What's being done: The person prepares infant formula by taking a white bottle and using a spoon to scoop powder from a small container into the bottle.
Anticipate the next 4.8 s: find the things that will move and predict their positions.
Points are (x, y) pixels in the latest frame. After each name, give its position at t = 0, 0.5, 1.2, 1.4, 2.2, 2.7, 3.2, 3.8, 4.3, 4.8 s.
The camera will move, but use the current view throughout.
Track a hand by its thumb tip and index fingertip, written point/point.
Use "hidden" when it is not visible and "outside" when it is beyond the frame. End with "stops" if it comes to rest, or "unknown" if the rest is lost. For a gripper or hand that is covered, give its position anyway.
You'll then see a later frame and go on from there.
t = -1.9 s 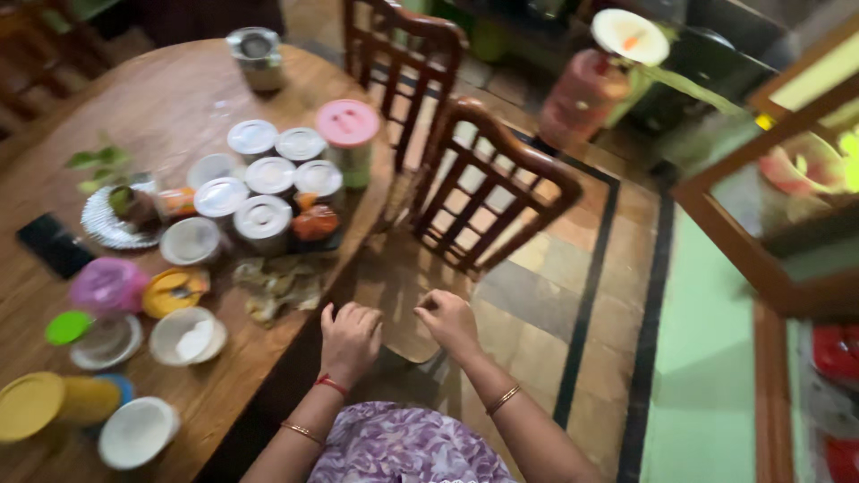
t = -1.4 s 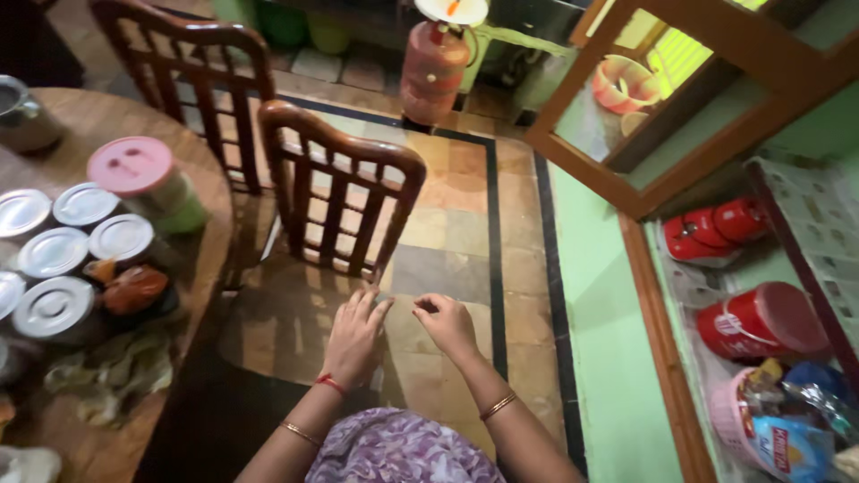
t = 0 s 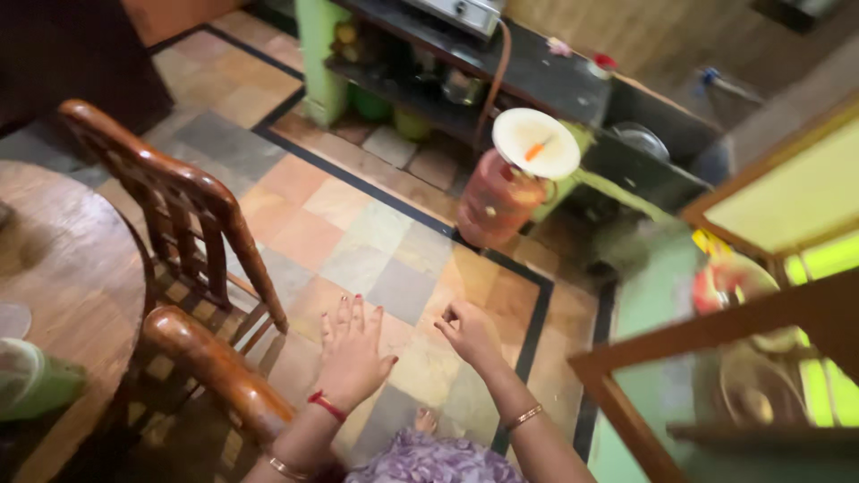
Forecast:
left hand: (393, 359)/(375, 306) (364, 237)/(333, 200) (302, 95)/(273, 75) (284, 83)/(252, 69) (128, 35)/(100, 31) (84, 6)/outside (87, 44)/(59, 38) (59, 14)/(34, 7) outside (65, 5)/(34, 1)
right hand: (436, 323)/(449, 320) (387, 198)/(394, 191) (307, 75)/(313, 71) (277, 61)/(281, 57) outside outside outside outside outside outside

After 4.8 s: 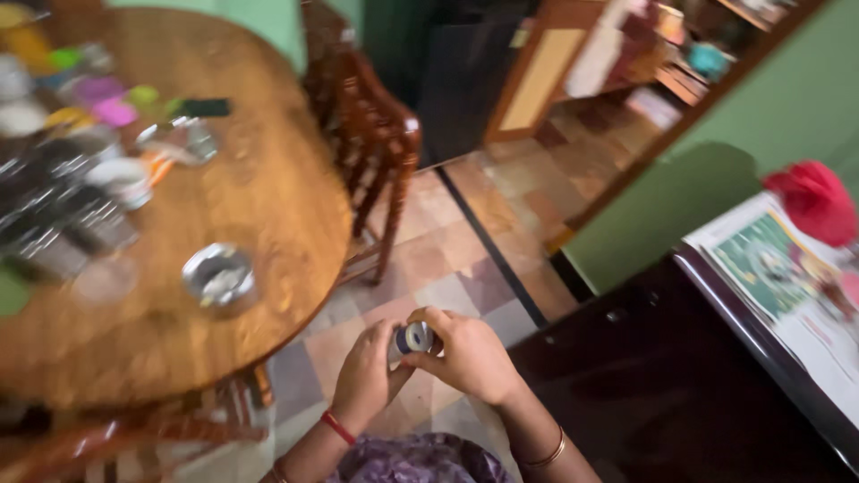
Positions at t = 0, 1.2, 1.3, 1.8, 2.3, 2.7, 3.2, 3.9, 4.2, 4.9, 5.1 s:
small translucent white bottle: (396, 347) outside outside outside hidden outside outside outside outside outside outside
blue bottle cap with pale top: (416, 337) outside outside hidden hidden hidden outside outside outside outside outside
left hand: (414, 358)/(400, 321) outside outside outside outside outside outside outside outside outside outside
right hand: (407, 365)/(414, 327) outside outside outside outside outside outside outside outside outside outside

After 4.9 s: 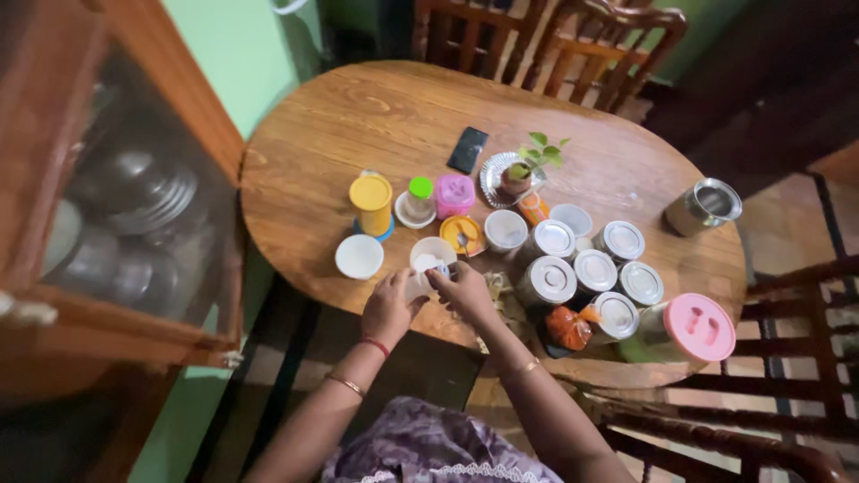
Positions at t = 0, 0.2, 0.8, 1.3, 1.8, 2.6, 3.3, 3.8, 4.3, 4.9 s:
small translucent white bottle: (419, 283) (423, 250) (421, 250) (418, 252) (415, 247) (415, 251) (415, 251) (415, 254) stops
blue bottle cap with pale top: (440, 274) (439, 270) (435, 259) (433, 251) (441, 251) (445, 236) (434, 246) (448, 247) (443, 247) (430, 250)
left hand: (425, 299)/(411, 271) (422, 266)/(416, 237) (417, 262)/(419, 246) (420, 269)/(411, 243) (413, 257)/(405, 241) (419, 262)/(410, 244) (417, 262)/(408, 244) (416, 264)/(403, 247) (409, 266)/(404, 248) (409, 267)/(405, 248)
right hand: (430, 270)/(442, 278) (433, 238)/(438, 253) (433, 229)/(438, 248) (431, 252)/(432, 251) (436, 265)/(439, 243) (435, 242)/(446, 224) (431, 247)/(441, 236) (437, 253)/(462, 240) (435, 250)/(455, 236) (429, 255)/(443, 238)

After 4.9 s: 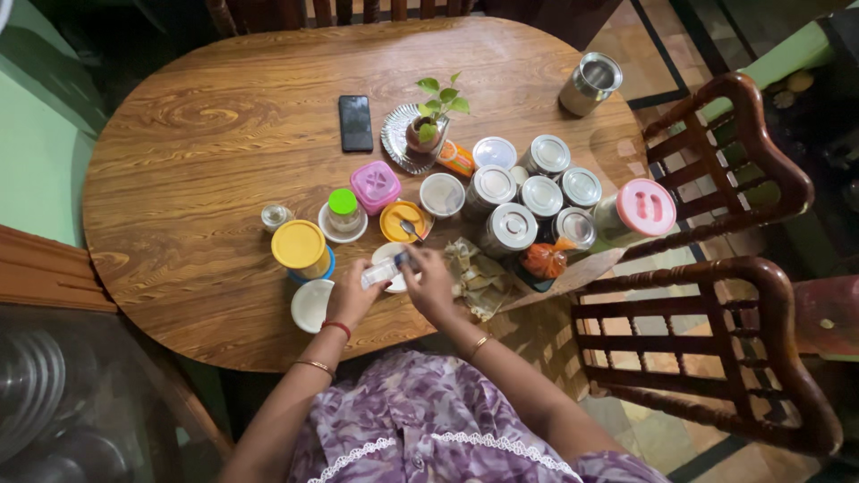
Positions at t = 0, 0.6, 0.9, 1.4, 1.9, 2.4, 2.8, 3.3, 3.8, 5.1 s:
blue bottle cap with pale top: (404, 260) (398, 270) (429, 258) (448, 269) (445, 272) (435, 261) stops
small steel spoon: (409, 228) (409, 228) (409, 228) (409, 228) (409, 228) (409, 228) (413, 231) (413, 229) (402, 268) (405, 277)
right hand: (406, 266)/(409, 241) (409, 271)/(412, 247) (444, 256)/(425, 242) (458, 270)/(452, 258) (441, 276)/(445, 260) (434, 268)/(437, 248) (431, 235)/(443, 230) (429, 230)/(435, 230) (416, 268)/(418, 268) (411, 276)/(416, 276)

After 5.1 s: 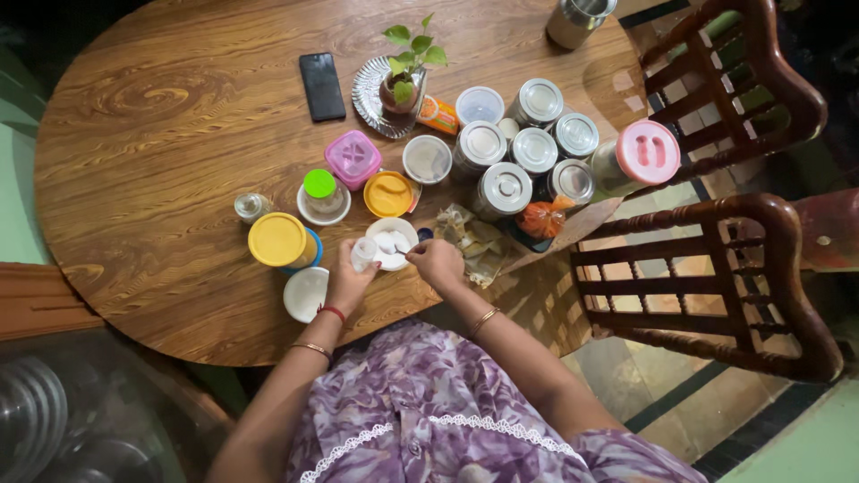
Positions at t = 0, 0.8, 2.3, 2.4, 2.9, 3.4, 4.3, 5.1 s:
left hand: (380, 262)/(361, 244) (351, 255)/(353, 229) (352, 252)/(359, 225) (350, 252)/(356, 228) (360, 257)/(358, 228) (362, 258)/(360, 230) (360, 258)/(363, 231) (364, 257)/(368, 230)
right hand: (408, 256)/(412, 255) (424, 255)/(426, 257) (428, 250)/(428, 244) (422, 248)/(423, 245) (398, 247)/(399, 246) (394, 257)/(396, 255) (429, 254)/(432, 250) (412, 252)/(410, 249)

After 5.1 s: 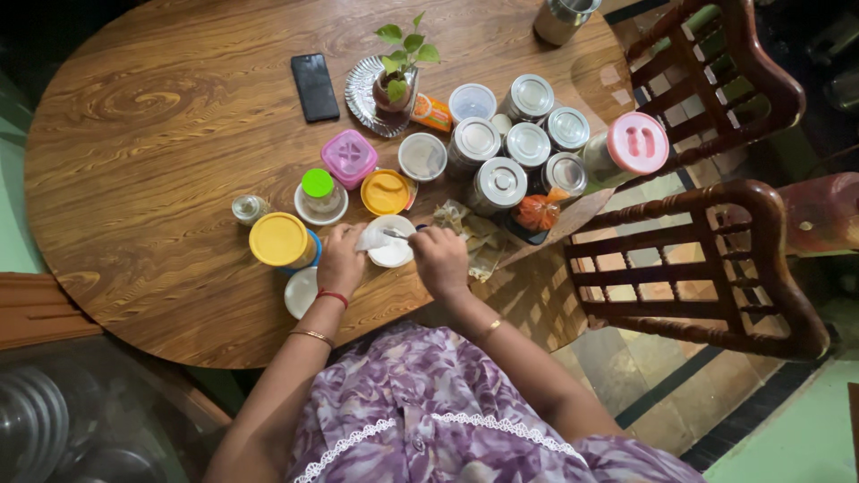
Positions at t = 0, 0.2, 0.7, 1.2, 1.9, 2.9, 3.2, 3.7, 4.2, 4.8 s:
right hand: (411, 245)/(410, 242) (423, 245)/(424, 242) (403, 242)/(403, 243) (401, 249)/(404, 249) (398, 252)/(399, 246) (424, 247)/(426, 245) (417, 247)/(418, 245) (399, 249)/(400, 246) (434, 249)/(434, 243) (413, 243)/(412, 241)

